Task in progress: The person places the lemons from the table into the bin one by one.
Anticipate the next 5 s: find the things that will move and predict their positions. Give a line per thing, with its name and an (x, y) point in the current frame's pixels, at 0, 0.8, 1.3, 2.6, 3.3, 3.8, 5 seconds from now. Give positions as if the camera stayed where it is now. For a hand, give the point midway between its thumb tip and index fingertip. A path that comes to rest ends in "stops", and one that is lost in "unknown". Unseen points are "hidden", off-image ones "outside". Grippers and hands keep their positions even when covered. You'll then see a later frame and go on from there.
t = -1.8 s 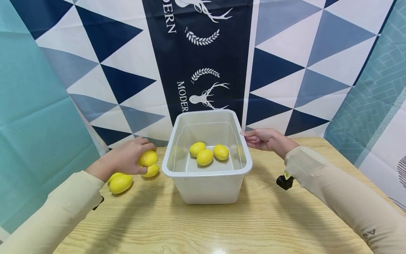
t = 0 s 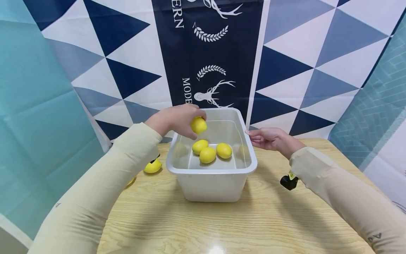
yellow lemon: (198, 126) (215, 132) (224, 163) stops
left hand: (207, 130) (222, 136) (214, 127) (168, 144) (167, 162) (164, 164) (163, 166)

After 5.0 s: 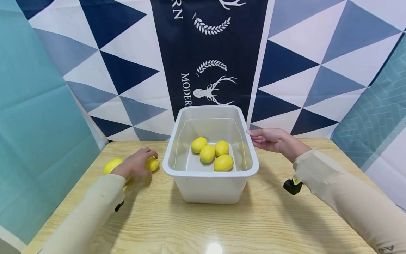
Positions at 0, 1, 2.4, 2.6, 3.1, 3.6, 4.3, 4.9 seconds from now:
yellow lemon: (150, 164) (151, 166) (151, 162) (151, 161) (152, 160) (150, 157) (148, 150) (154, 142)
left hand: (160, 165) (160, 168) (162, 164) (162, 164) (161, 164) (159, 160) (157, 154) (162, 147)

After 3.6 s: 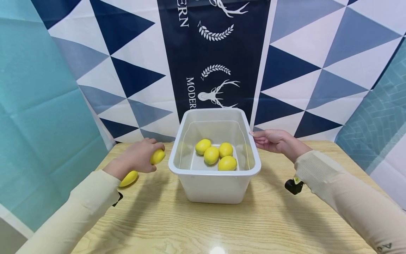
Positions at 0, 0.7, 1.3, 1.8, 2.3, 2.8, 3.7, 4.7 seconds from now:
yellow lemon: (157, 157) (155, 150) (160, 142) (173, 137) (187, 131) (204, 132) (219, 135) (205, 167)
left hand: (165, 160) (163, 154) (168, 147) (180, 143) (195, 137) (211, 138) (227, 140) (176, 133)

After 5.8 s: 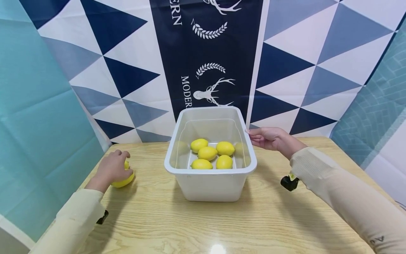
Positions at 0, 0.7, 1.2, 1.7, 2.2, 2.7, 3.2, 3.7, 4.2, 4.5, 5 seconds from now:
yellow lemon: (123, 179) (125, 176) (127, 179) (129, 181) (130, 182) (131, 180) (133, 176) (137, 172) (138, 169) (138, 166) (140, 161)
left hand: (137, 164) (136, 174) (139, 179) (141, 182) (142, 182) (144, 180) (144, 175) (147, 171) (149, 169) (149, 166) (151, 161)

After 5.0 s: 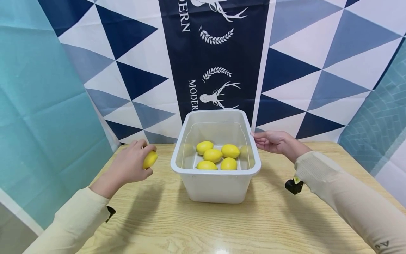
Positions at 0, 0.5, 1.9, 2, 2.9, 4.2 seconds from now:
yellow lemon: (148, 159) (150, 155) (176, 134) (179, 132) (200, 123) (202, 160)
left hand: (158, 161) (160, 157) (187, 136) (189, 135) (209, 127) (203, 124)

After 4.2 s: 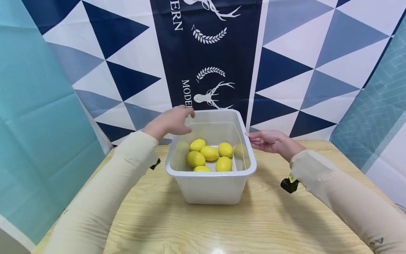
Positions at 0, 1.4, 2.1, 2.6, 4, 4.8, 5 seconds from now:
yellow lemon: (123, 171) (123, 171) (124, 168) (126, 169) (134, 164) (139, 158) (141, 157)
left hand: (197, 124) (134, 159) (133, 167) (135, 170) (144, 164) (149, 159) (150, 157)

